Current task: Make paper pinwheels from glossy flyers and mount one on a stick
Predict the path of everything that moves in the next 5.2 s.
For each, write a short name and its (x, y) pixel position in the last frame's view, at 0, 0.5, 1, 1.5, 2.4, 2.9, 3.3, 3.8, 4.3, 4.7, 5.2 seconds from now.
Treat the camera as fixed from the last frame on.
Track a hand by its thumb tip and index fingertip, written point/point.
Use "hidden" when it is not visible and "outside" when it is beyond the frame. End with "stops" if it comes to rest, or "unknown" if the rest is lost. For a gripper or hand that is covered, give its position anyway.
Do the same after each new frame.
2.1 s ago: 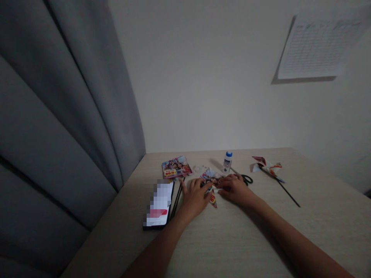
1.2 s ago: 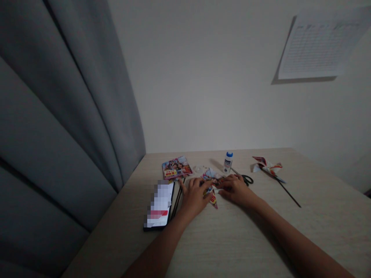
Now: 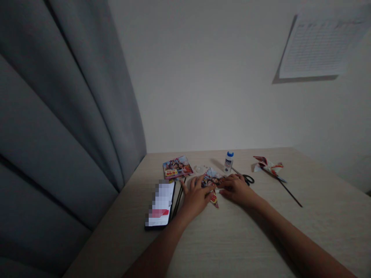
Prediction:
left hand: (213, 194)/(216, 187) (213, 194)/(215, 183) (213, 193)/(216, 187) (213, 194)/(216, 186) (207, 198)/(212, 183) (201, 190)/(207, 188) (202, 201)/(206, 196) (208, 192)/(208, 192) (212, 192)/(214, 190) stops

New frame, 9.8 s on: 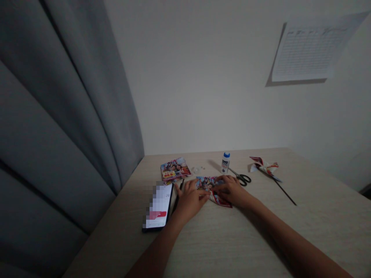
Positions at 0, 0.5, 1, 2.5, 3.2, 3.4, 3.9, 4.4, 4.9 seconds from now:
white glue bottle with blue cap: (225, 162) (225, 162) (225, 162) (225, 162) (226, 168) (225, 173) (218, 178) (217, 178) (224, 173)
right hand: (219, 193)/(211, 189) (220, 193)/(211, 189) (217, 196)/(212, 195) (227, 172)/(221, 163) (231, 172)/(221, 161) (225, 176)/(220, 163) (214, 183)/(215, 182) (213, 184)/(214, 183) (222, 177)/(219, 167)

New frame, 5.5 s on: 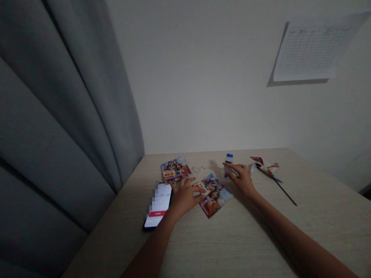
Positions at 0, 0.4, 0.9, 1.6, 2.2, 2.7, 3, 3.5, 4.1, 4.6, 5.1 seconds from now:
left hand: (205, 197)/(205, 193) (205, 199)/(205, 194) (205, 200)/(204, 193) (204, 197)/(203, 193) (204, 196)/(203, 193) (202, 194)/(203, 190) (202, 193)/(205, 186) (203, 193)/(207, 189) (203, 194)/(208, 189) (203, 193)/(207, 187) (205, 193)/(208, 190)
right hand: (227, 172)/(224, 164) (226, 173)/(220, 168) (230, 174)/(221, 169) (217, 207)/(213, 202) (220, 199)/(213, 200) (213, 190)/(210, 187) (212, 191)/(211, 191) stops

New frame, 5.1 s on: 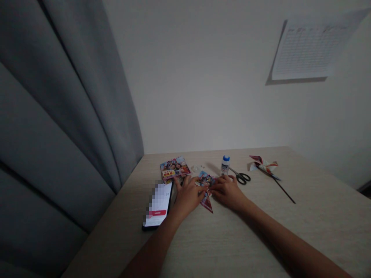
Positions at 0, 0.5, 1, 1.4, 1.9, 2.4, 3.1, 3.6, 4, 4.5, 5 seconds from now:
right hand: (212, 192)/(209, 191) (213, 192)/(210, 191) (212, 191)/(209, 191) (212, 191)/(210, 191) (212, 192)/(210, 191) (212, 192)/(209, 191) (213, 193)/(209, 191) (212, 193)/(209, 190) (217, 189)/(210, 186) (217, 192)/(212, 189) (229, 175)/(222, 168)

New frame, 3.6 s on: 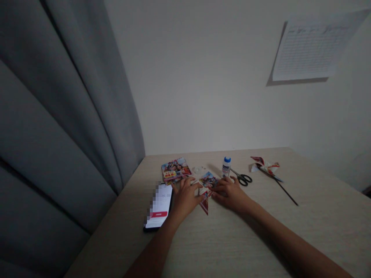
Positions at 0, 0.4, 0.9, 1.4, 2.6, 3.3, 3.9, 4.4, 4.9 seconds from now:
glossy flyer square (pinwheel in progress): (208, 191) (209, 192) (211, 192) (212, 192) (213, 195) stops
white glue bottle with blue cap: (226, 167) (226, 167) (226, 167) (226, 167) (223, 175) (219, 177) (220, 176) (227, 171) (228, 168)
left hand: (203, 195)/(203, 188) (200, 194)/(204, 188) (204, 192)/(204, 190) (204, 194)/(204, 192) (205, 199)/(208, 194) stops
right hand: (213, 194)/(209, 192) (217, 191)/(211, 188) (218, 193)/(213, 190) (230, 176)/(223, 170) (221, 179)/(222, 178) (215, 181)/(217, 181) (219, 178)/(219, 176) (229, 175)/(226, 163) (228, 174)/(223, 167)

